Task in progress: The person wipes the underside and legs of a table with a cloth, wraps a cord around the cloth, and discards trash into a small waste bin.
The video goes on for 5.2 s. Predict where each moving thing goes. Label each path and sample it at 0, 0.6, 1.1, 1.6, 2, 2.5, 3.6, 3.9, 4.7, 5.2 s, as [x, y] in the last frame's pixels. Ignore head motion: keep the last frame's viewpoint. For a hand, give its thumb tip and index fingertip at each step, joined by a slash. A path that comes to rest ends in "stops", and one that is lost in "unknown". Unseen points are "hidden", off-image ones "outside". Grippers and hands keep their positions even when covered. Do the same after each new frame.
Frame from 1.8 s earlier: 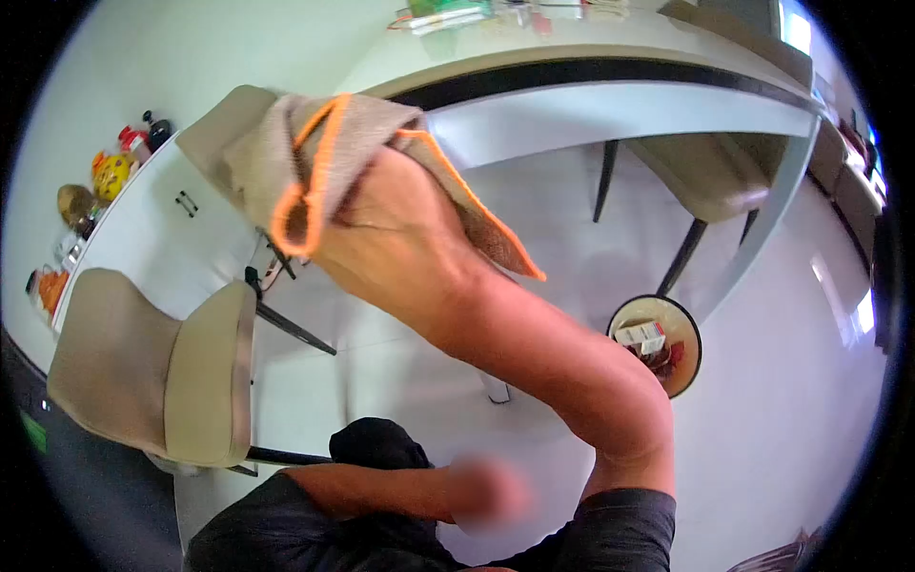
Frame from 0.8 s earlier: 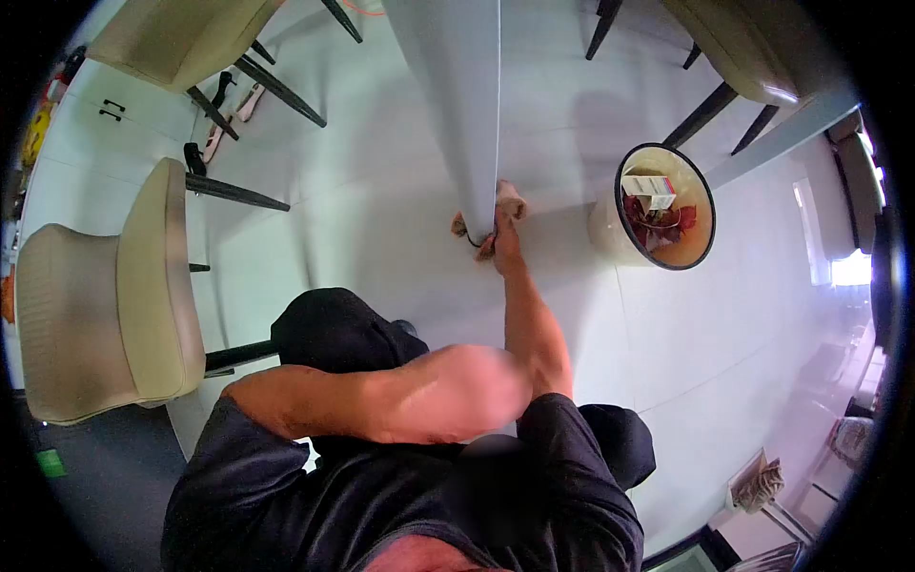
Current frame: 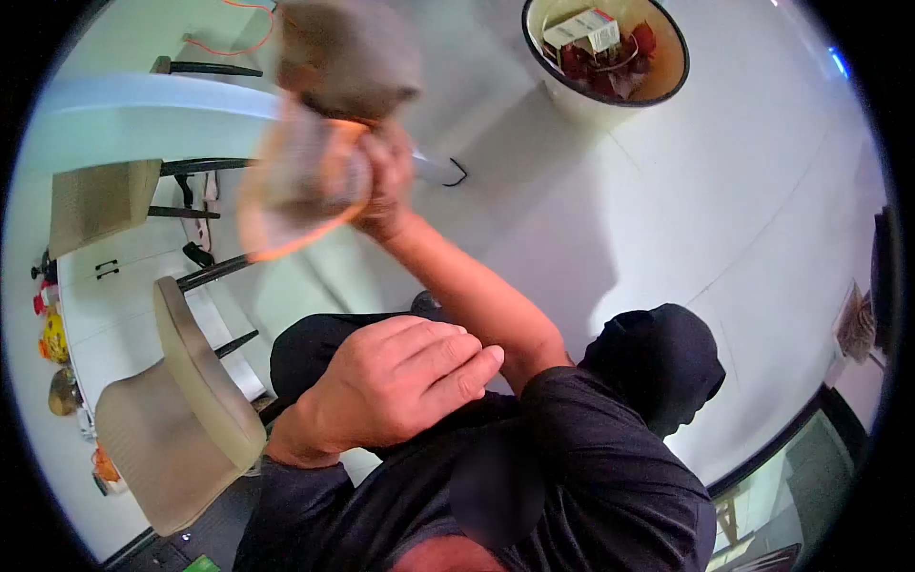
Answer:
gray-brown cloth with orange trim: [332, 114] [455, 151] [336, 182] [51, 207] hidden hidden [393, 171] [160, 133] [458, 185] [382, 169]
left hand: [480, 396]/[500, 362] [454, 376]/[474, 330] [347, 259]/[303, 185] [40, 214]/[35, 199] unknown
right hand: [334, 157]/[337, 123] [446, 149]/[451, 149] [323, 252]/[301, 181] [223, 240]/[118, 214] unknown

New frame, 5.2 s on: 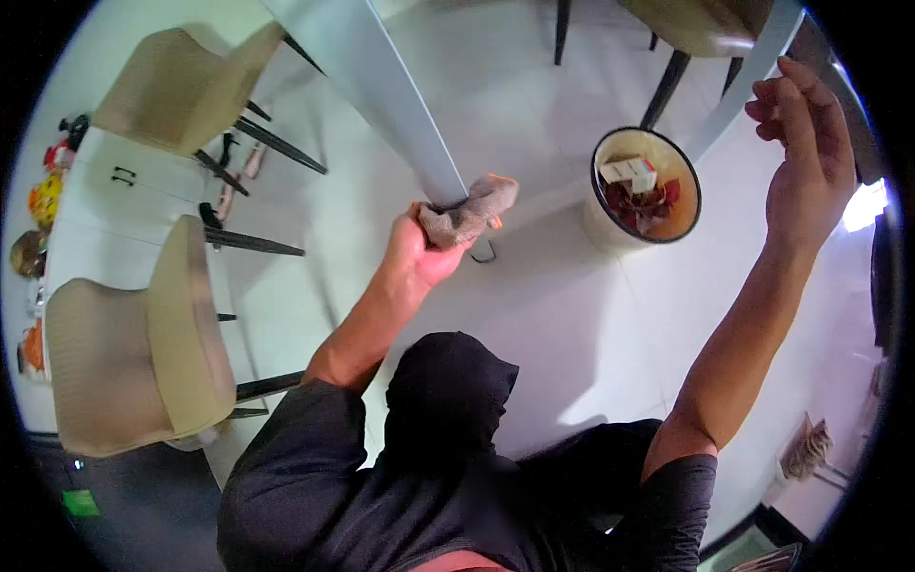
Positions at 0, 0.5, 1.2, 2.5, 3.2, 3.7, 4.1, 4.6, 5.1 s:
gray-brown cloth with orange trim: [466, 214] [307, 109] [770, 99] [803, 45] [797, 37] [706, 153] [694, 189] [763, 187] [701, 190]
left hand: [434, 196]/[462, 183] [145, 138]/[227, 25] [755, 114]/[756, 133] outside unknown
right hand: [784, 87]/[778, 64] [764, 60]/[748, 28] [809, 126]/[785, 84] [795, 37]/[800, 33] unknown

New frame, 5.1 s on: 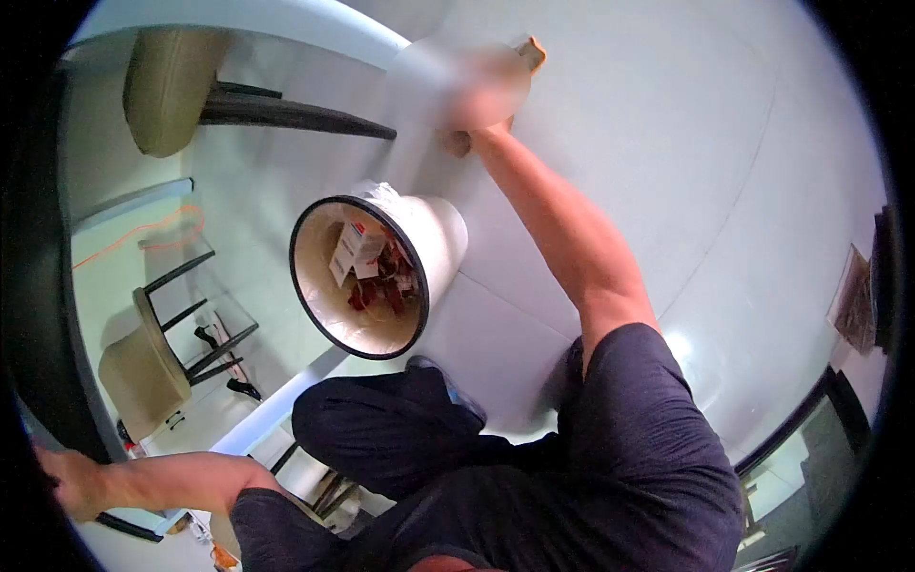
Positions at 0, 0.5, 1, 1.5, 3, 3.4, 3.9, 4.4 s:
gray-brown cloth with orange trim: [508, 79] [508, 82] [559, 11] [357, 47] outside [387, 71] [415, 90] [299, 15]
right hand: [468, 91]/[474, 91] [476, 86]/[481, 89] outside [330, 21]/outside unknown

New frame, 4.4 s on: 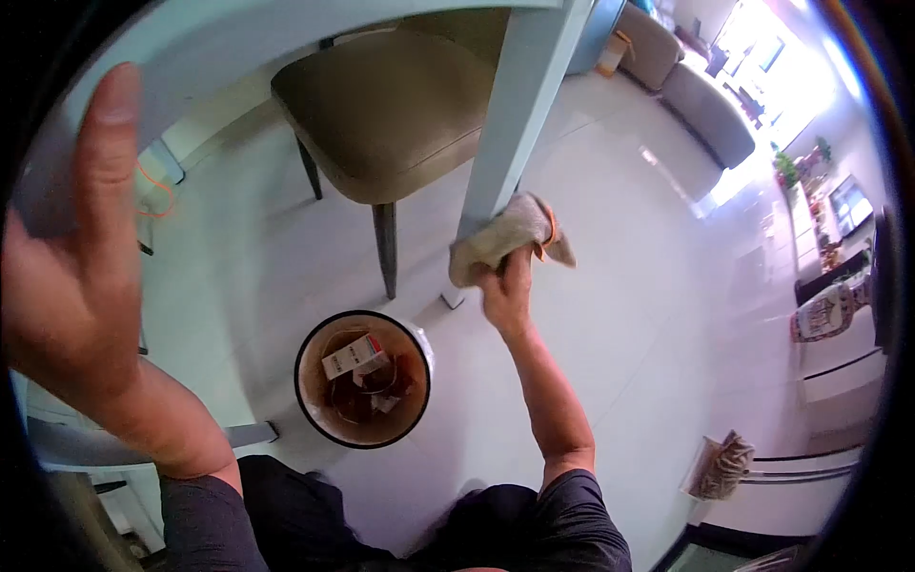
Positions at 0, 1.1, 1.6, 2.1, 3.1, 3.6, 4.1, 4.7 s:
gray-brown cloth with orange trim: [508, 233] [427, 295] [446, 323] [483, 284] [563, 419] [533, 425] [477, 434] [540, 398]
right hand: [494, 259]/[503, 228] [444, 299]/[435, 281] [469, 330]/[467, 317] [477, 264]/[468, 264] [548, 430]/[570, 401] unknown

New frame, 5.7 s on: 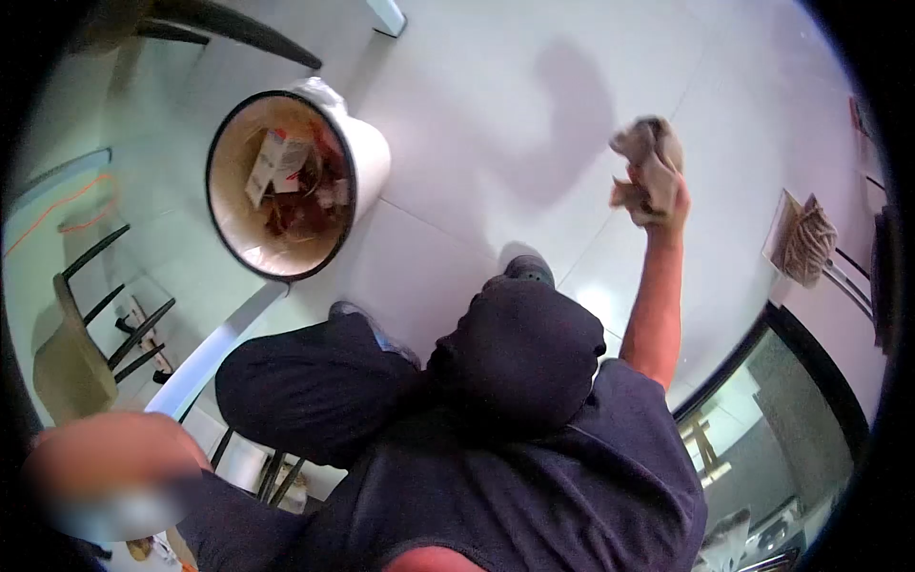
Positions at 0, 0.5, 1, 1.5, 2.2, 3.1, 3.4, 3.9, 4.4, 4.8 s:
gray-brown cloth with orange trim: [648, 169] [624, 223] [399, 18] hidden hidden [388, 2] [535, 47] [602, 155] hidden hidden
right hand: [647, 170]/[643, 151] [648, 223]/[631, 202] [412, 4]/outside unknown

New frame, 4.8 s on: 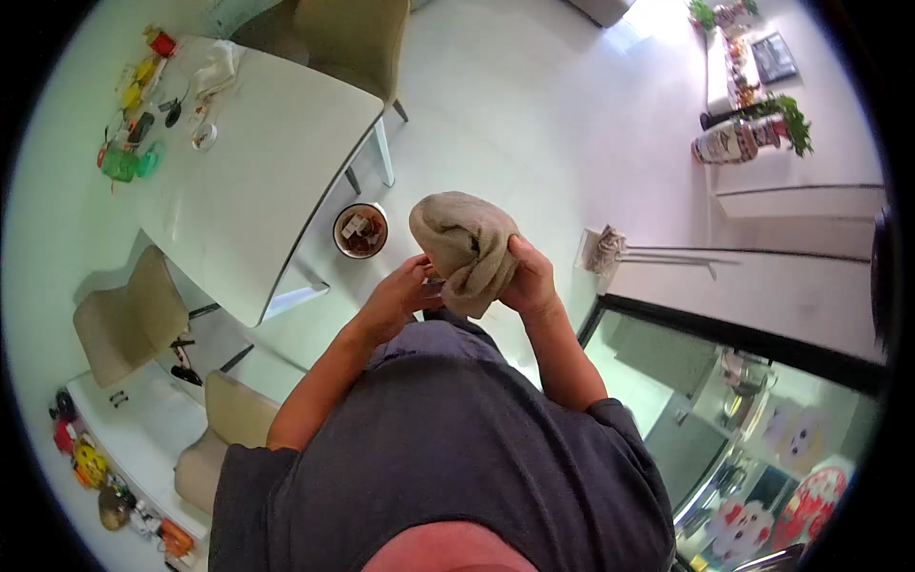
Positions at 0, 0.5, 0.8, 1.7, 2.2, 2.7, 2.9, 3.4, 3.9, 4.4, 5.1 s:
gray-brown cloth with orange trim: [465, 250] [456, 323] [466, 359] [587, 459] [600, 445] [605, 457] [618, 453] [623, 535] [562, 475] [563, 480] [560, 447]
left hand: [427, 263]/[442, 253] [427, 313]/[441, 296] [441, 343]/[465, 312] [576, 402]/[584, 376] [646, 398]/[655, 394] [687, 492]/[689, 491] [708, 489]/[718, 485] outside [519, 562]/outside [554, 440]/[588, 440] [559, 431]/[557, 440]
right hand: [517, 236]/[477, 224] [496, 329]/[486, 319] [498, 392]/[496, 363] [614, 494]/[616, 474] [582, 489]/[583, 484] [554, 468]/[577, 464] [559, 485]/[570, 483] [609, 545]/[616, 557] [571, 504]/[576, 511] [588, 458]/[596, 461] [565, 455]/[574, 454]

